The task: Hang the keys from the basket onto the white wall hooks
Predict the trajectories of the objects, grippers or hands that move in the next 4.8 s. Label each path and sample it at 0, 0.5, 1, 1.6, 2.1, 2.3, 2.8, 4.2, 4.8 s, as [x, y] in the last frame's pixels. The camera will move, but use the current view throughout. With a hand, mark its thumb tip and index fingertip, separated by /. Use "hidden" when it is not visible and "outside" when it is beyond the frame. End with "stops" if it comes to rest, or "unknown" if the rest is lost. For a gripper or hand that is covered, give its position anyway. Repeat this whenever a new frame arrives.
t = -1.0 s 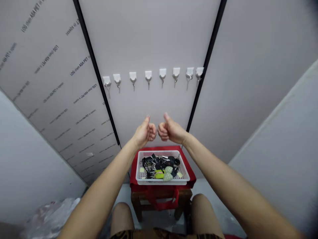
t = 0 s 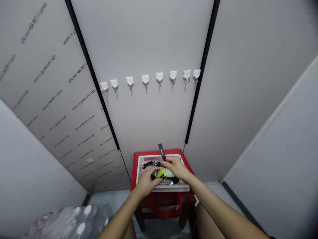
keychain with lime tag, pale green charm and black strap: [164, 170] [168, 153] [157, 170] [147, 159] [133, 147] [122, 144] [108, 124] [111, 128] [111, 128]
left hand: [160, 179]/[160, 169] [155, 169]/[153, 162] [152, 158]/[150, 154] [134, 134]/[136, 134] [121, 125]/[123, 124] [114, 116]/[117, 115] [99, 93]/[101, 92] [143, 167]/[146, 164] [144, 162]/[150, 162]
right hand: [162, 163]/[163, 167] [169, 146]/[169, 150] [155, 164]/[154, 156] [137, 139]/[137, 142] [123, 130]/[120, 132] [117, 120]/[115, 126] [99, 100]/[101, 103] [155, 171]/[152, 168] [154, 167]/[149, 157]

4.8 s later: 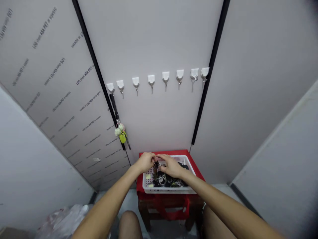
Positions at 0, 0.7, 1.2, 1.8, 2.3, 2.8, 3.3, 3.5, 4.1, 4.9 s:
black car key fob with leather strap: [156, 169] [158, 155] [140, 133] [128, 121] [125, 118] [128, 118] stops
key bunch with brass oval charm: hidden hidden hidden hidden hidden hidden hidden [163, 174] [167, 153] [151, 134]
left hand: [151, 163]/[156, 163] [147, 141]/[153, 146] [135, 111]/[137, 113] [123, 93]/[124, 99] [129, 125]/[127, 119] [160, 181]/[162, 173] [162, 180]/[163, 170] [159, 181]/[161, 172] [165, 159]/[167, 159] [148, 120]/[148, 120]
right hand: [161, 168]/[155, 158] [153, 148]/[153, 147] [132, 118]/[132, 122] [122, 103]/[120, 106] [142, 132]/[140, 132] [174, 173]/[171, 170] [165, 181]/[165, 172] [168, 181]/[165, 175] [168, 149]/[167, 146] [147, 123]/[148, 129]

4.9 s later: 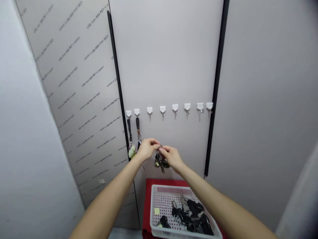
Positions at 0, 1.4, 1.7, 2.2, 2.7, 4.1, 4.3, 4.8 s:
key bunch with brass oval charm: [161, 160] [151, 131] stops
bunch of black and silver keys: hidden [176, 214] [173, 208] [167, 169] [162, 121] [164, 125] stops
bunch of black-headed keys: hidden hidden hidden [176, 209] [176, 209] [175, 197] [174, 187] [176, 165]
left hand: [159, 146]/[160, 146] [169, 208]/[173, 209] [165, 198]/[167, 199] [167, 164]/[166, 161] [162, 126]/[162, 120] [175, 189]/[174, 192] [173, 177]/[172, 181] [171, 163]/[169, 162]
right hand: [158, 148]/[160, 154] [185, 202]/[181, 203] [179, 207]/[175, 203] [169, 163]/[169, 166] [165, 116]/[165, 118] [184, 198]/[178, 189] [176, 195]/[172, 190] [179, 162]/[181, 163]

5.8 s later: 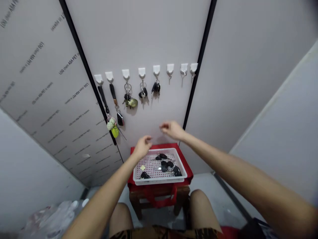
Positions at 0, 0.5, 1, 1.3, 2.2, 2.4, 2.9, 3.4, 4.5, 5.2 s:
bunch of black-headed keys: [166, 165] [163, 163] [162, 145] [172, 119] [170, 88] stops
small bunch of black-headed keys: [161, 157] [161, 157] [161, 157] [161, 157] [161, 157] [161, 157] [159, 161] [172, 124] [181, 88] [181, 88]
black keys with metal clip: [177, 171] [177, 171] [177, 171] [177, 171] [177, 171] [177, 171] [177, 171] [177, 171] [178, 171] [168, 150]
left hand: [151, 144]/[152, 139] [160, 167]/[161, 169] [155, 146]/[154, 151] [165, 126]/[164, 118] [159, 126]/[159, 119] [153, 151]/[154, 146] [154, 162]/[155, 157] [166, 130]/[169, 125] [163, 160]/[166, 158] [170, 157]/[170, 148]
right hand: [163, 130]/[159, 129] [167, 166]/[165, 166] [166, 144]/[165, 146] [171, 113]/[172, 115] [176, 98]/[173, 94] [164, 146]/[160, 146] [163, 156]/[161, 157] [174, 119]/[173, 122] [178, 172]/[172, 167] [172, 150]/[165, 145]

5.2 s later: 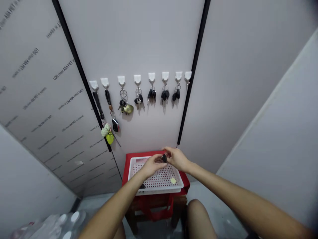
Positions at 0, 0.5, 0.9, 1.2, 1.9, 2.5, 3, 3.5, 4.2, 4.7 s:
keychain with lime tag, pale green charm and black strap: [106, 130] [106, 130] [106, 130] [106, 130] [106, 130] [106, 130] [106, 130] [106, 111] [120, 143] [148, 164]
black car key fob with leather strap: [114, 120] [114, 120] [114, 120] [114, 120] [114, 120] [114, 120] [112, 113] [110, 105] [120, 132] [165, 170]
key bunch with brass oval charm: [126, 106] [126, 106] [126, 106] [126, 106] [126, 106] [126, 106] [126, 106] [124, 103] [131, 122] [168, 168]
black keys with metal clip: [163, 159] [170, 143] [174, 139] [171, 141] [191, 95] [185, 98] stops
left hand: [166, 165]/[165, 156] [166, 144]/[167, 141] [169, 143]/[170, 142] [170, 136]/[173, 135] [162, 122]/[164, 118] [138, 129]/[135, 120] [116, 109]/[95, 89] [112, 116]/[105, 114] [119, 115]/[121, 114] [144, 134]/[142, 131]
right hand: [167, 158]/[161, 152] [173, 140]/[169, 137] [179, 137]/[176, 133] [174, 140]/[171, 137] [189, 86]/[186, 90] [149, 137]/[145, 129] [122, 112]/[132, 83] [119, 103]/[123, 103] [123, 113]/[123, 116] [152, 125]/[151, 122]

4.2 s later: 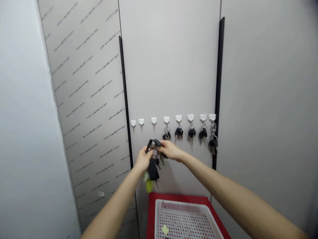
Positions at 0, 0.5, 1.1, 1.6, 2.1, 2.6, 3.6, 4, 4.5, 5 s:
keychain with lime tag, pale green charm and black strap: [149, 178] [177, 214] [183, 216] stops
black car key fob with leather strap: [154, 167] [204, 229] stops
key bunch with brass oval charm: [159, 156] [204, 228] stops
bunch of black and silver keys: [167, 135] [167, 135] [168, 119] [171, 120] [163, 121] [180, 170] hidden hidden hidden hidden
bunch of black-headed keys: [179, 132] [179, 132] [178, 118] [179, 156] hidden hidden hidden hidden hidden hidden
bunch of black-headed keys: [192, 133] [192, 133] [192, 133] [192, 133] [192, 133] [197, 127] hidden hidden hidden hidden
small bunch of black-headed keys: [203, 133] [203, 133] [203, 133] [203, 133] [203, 133] [204, 133] [208, 132] [212, 123] hidden hidden
black keys with metal clip: [213, 140] [213, 140] [213, 140] [213, 140] [213, 140] [213, 140] [221, 131] [221, 128] hidden hidden
left hand: [154, 151]/[154, 150] [173, 173]/[171, 168] [168, 120]/[170, 123] [168, 117]/[168, 121] [164, 118]/[164, 123] [180, 156]/[178, 165] [210, 134]/[208, 135] [216, 119]/[216, 121] [187, 208]/[185, 209] [169, 154]/[175, 174]
right hand: [157, 149]/[157, 152] [183, 163]/[180, 159] [184, 115]/[182, 117] [182, 153]/[180, 155] [188, 191]/[182, 190] [201, 129]/[198, 128] [222, 129]/[218, 133] [224, 118]/[218, 122] [194, 202]/[202, 213] [191, 156]/[193, 176]

